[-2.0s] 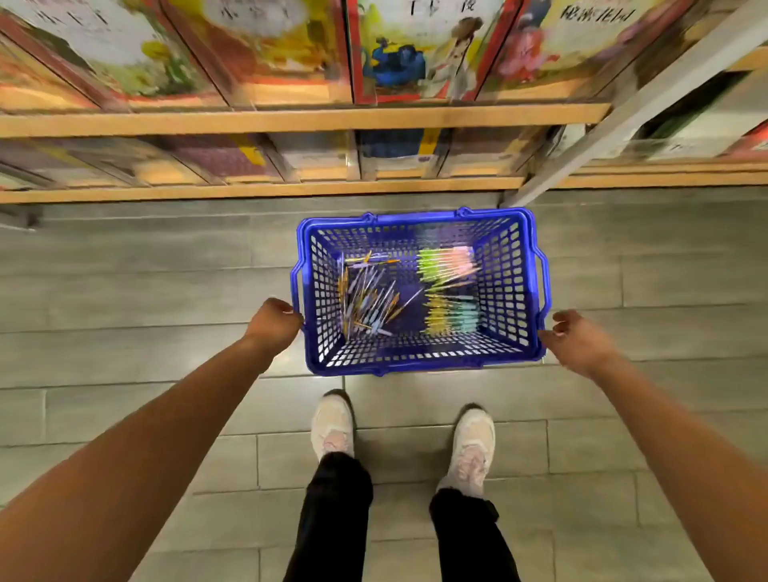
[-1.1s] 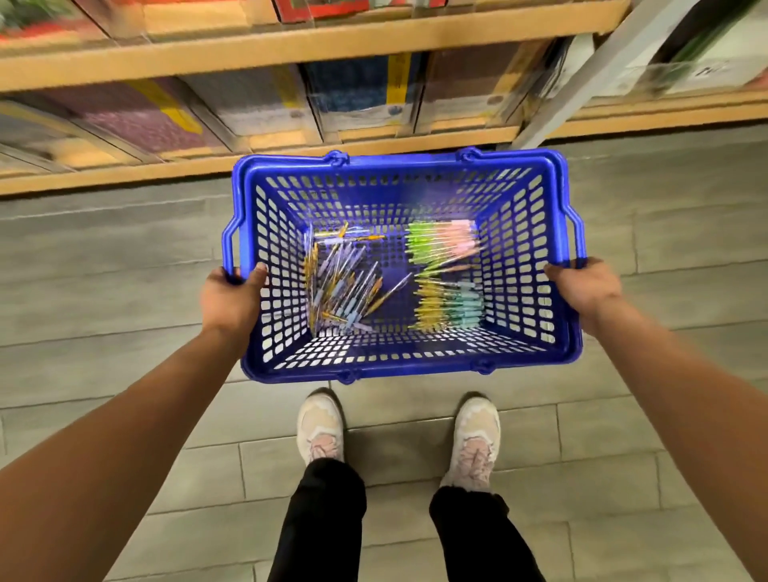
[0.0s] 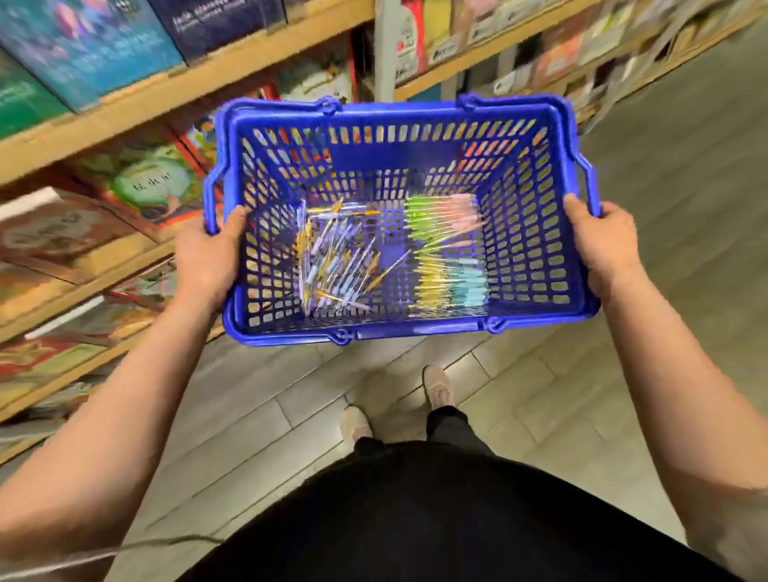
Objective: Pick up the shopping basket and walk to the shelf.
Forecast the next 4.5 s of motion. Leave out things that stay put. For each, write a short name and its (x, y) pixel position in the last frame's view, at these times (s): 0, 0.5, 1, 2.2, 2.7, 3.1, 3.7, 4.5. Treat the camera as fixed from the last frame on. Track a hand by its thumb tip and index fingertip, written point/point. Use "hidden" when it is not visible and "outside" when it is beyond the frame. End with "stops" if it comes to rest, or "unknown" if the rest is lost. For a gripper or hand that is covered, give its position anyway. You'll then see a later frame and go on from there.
blue plastic shopping basket: (402, 223) (580, 218) outside outside outside outside outside outside
left hand: (241, 210)/(241, 237) (433, 131)/(415, 154) (655, 75)/(627, 94) outside outside outside outside outside
right hand: (566, 197)/(566, 213) outside/(767, 292) outside outside outside outside outside outside

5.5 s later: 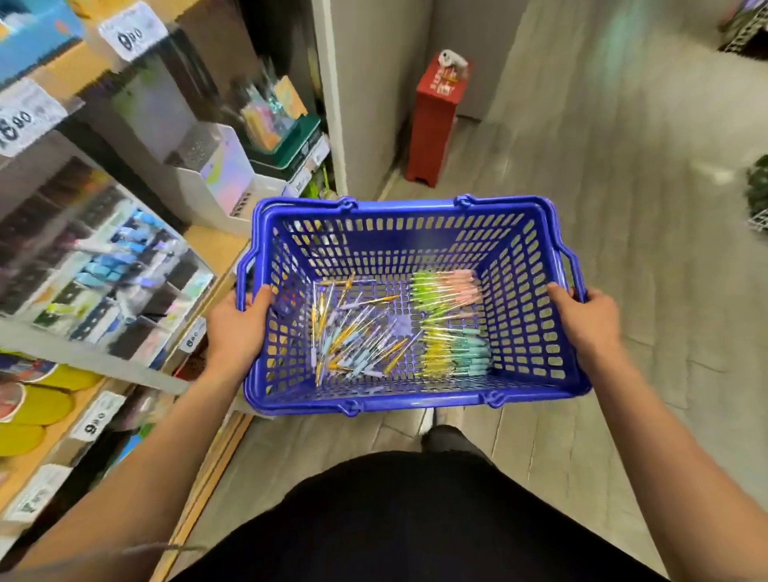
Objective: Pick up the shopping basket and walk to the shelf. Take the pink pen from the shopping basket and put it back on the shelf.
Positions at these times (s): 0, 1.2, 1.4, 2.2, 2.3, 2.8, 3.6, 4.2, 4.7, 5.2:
blue plastic shopping basket: (412, 306) (328, 311) (325, 319) (329, 355) (329, 354) (325, 351) (322, 347) (321, 349) (324, 358) (324, 358)
left hand: (267, 285)/(266, 303) (224, 420)/(241, 434) (235, 423)/(253, 436) (273, 417)/(284, 428) (275, 413)/(286, 423) (284, 400)/(293, 410) (293, 393)/(298, 401) (292, 394)/(294, 402) (304, 379)/(301, 376) (328, 360)/(329, 359)
right hand: (550, 279)/(554, 290) (377, 203)/(392, 209) (365, 219)/(379, 220) (350, 288)/(356, 285) (349, 290)/(354, 287) (345, 295)/(350, 292) (344, 297)/(348, 296) (342, 298)/(346, 295) (339, 294)/(337, 291) (333, 335)/(331, 337)

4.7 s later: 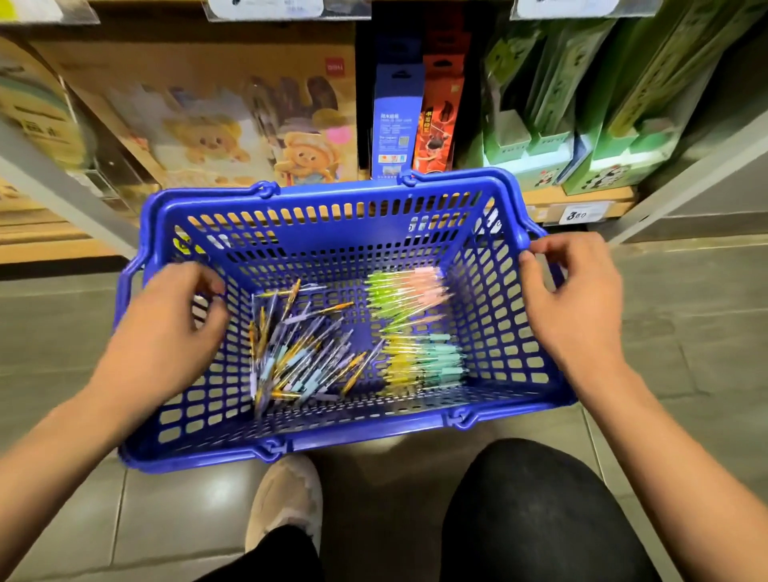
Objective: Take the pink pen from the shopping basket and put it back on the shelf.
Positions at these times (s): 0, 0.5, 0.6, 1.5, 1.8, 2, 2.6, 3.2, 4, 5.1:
bunch of pink and green pens: (406, 293) (406, 293) (406, 293) (336, 300) (334, 320) (327, 317) (327, 327) (335, 319) (330, 321) (324, 317)
left hand: (220, 304)/(220, 292) (336, 335)/(340, 338) (342, 334)/(344, 335) (350, 309)/(352, 299) (346, 309)/(352, 312) (337, 309)/(341, 303) (345, 309)/(344, 307) (344, 297)/(353, 289) (344, 295)/(347, 301) (335, 285)/(342, 297)
right hand: (522, 253)/(529, 244) (406, 314)/(401, 312) (396, 313)/(395, 313) (398, 318)/(396, 315) (416, 313)/(411, 315) (384, 309)/(389, 306) (412, 304)/(396, 297) (350, 299)/(361, 297) (392, 326)/(385, 316) (384, 303)/(383, 297)

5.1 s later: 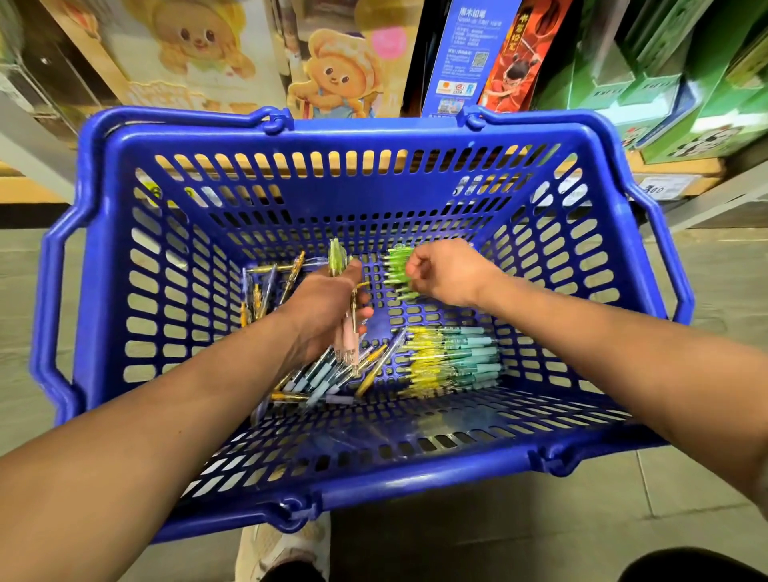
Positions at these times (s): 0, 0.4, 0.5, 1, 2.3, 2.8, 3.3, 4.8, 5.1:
bunch of pink and green pens: (344, 302) (346, 309) (343, 305) (356, 294) (342, 293) (357, 292) (347, 303) (338, 295) (338, 289)
left hand: (362, 262)/(366, 277) (369, 279)/(360, 284) (367, 277)/(358, 283) (372, 262)/(359, 270) (366, 269)/(360, 275) (380, 268)/(375, 269) (373, 277)/(362, 279) (364, 280)/(360, 287) (362, 261)/(357, 267)
right hand: (416, 287)/(414, 279) (439, 287)/(432, 288) (435, 285)/(432, 285) (366, 288)/(377, 297) (430, 289)/(428, 288) (379, 286)/(376, 292) (426, 277)/(414, 275) (419, 296)/(416, 297) (372, 287)/(378, 273)

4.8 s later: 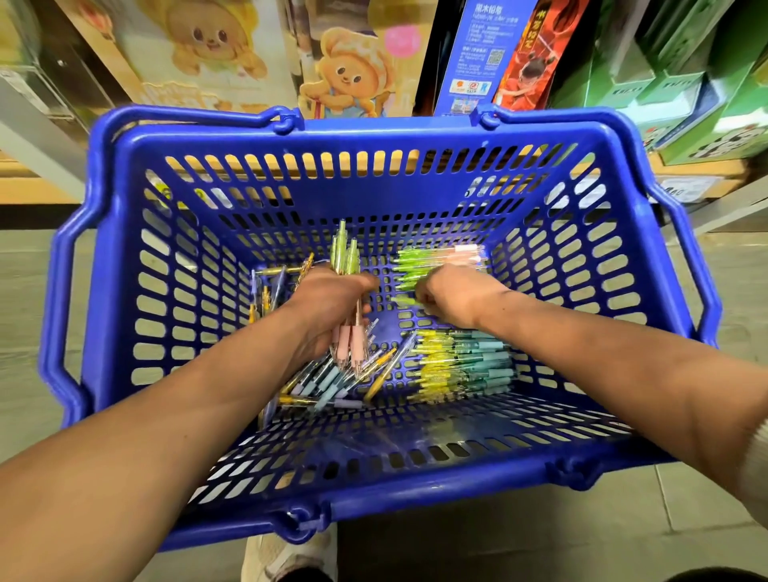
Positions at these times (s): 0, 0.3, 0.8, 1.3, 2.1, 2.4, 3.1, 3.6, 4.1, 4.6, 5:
bunch of pink and green pens: (347, 298) (347, 291) (347, 294) (350, 296) (361, 287) (357, 291) hidden hidden hidden hidden hidden
pink pen with green top: hidden hidden hidden (430, 294) (413, 285) (488, 303) hidden hidden hidden hidden hidden
left hand: (374, 282)/(369, 290) (371, 263)/(367, 269) (362, 268)/(352, 271) (372, 276)/(362, 282) (401, 260)/(404, 275) (417, 254)/(421, 262) unknown
right hand: (428, 299)/(426, 300) (382, 289)/(388, 276) (425, 279)/(420, 273) (441, 285)/(417, 279) (411, 257)/(396, 264) (462, 259)/(458, 274) unknown

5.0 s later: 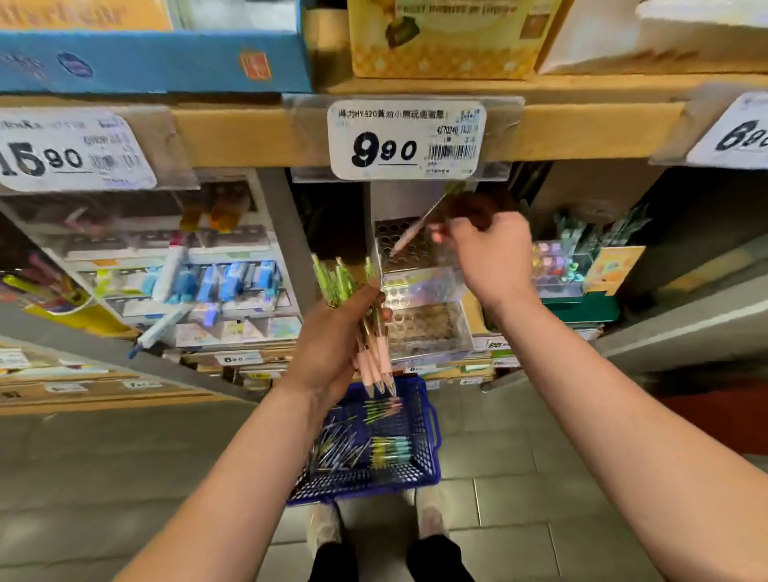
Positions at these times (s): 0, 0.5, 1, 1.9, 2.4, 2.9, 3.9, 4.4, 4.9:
bunch of pink and green pens: (359, 326) (352, 308) (353, 307) (354, 307) (355, 313) (356, 311) (362, 303) stops
pink pen with green top: (422, 221) (391, 201) (382, 219) stops
pink pen with green top: hidden hidden hidden (386, 278) (405, 199) (393, 213) stops
pink pen with green top: hidden hidden hidden hidden hidden hidden (403, 271) (406, 241) (408, 210)
left hand: (378, 285)/(384, 290) (372, 272)/(377, 284) (375, 269)/(383, 287) (384, 276)/(389, 293) (380, 284)/(382, 287) (381, 280)/(382, 285) (386, 273)/(385, 278) (387, 271)/(384, 277) (380, 266)/(384, 278)
right hand: (451, 222)/(440, 224) (409, 197)/(404, 197) (391, 210)/(393, 222) (393, 247)/(394, 248) (433, 162)/(434, 150) (407, 192)/(407, 200) (424, 221)/(417, 231) unknown

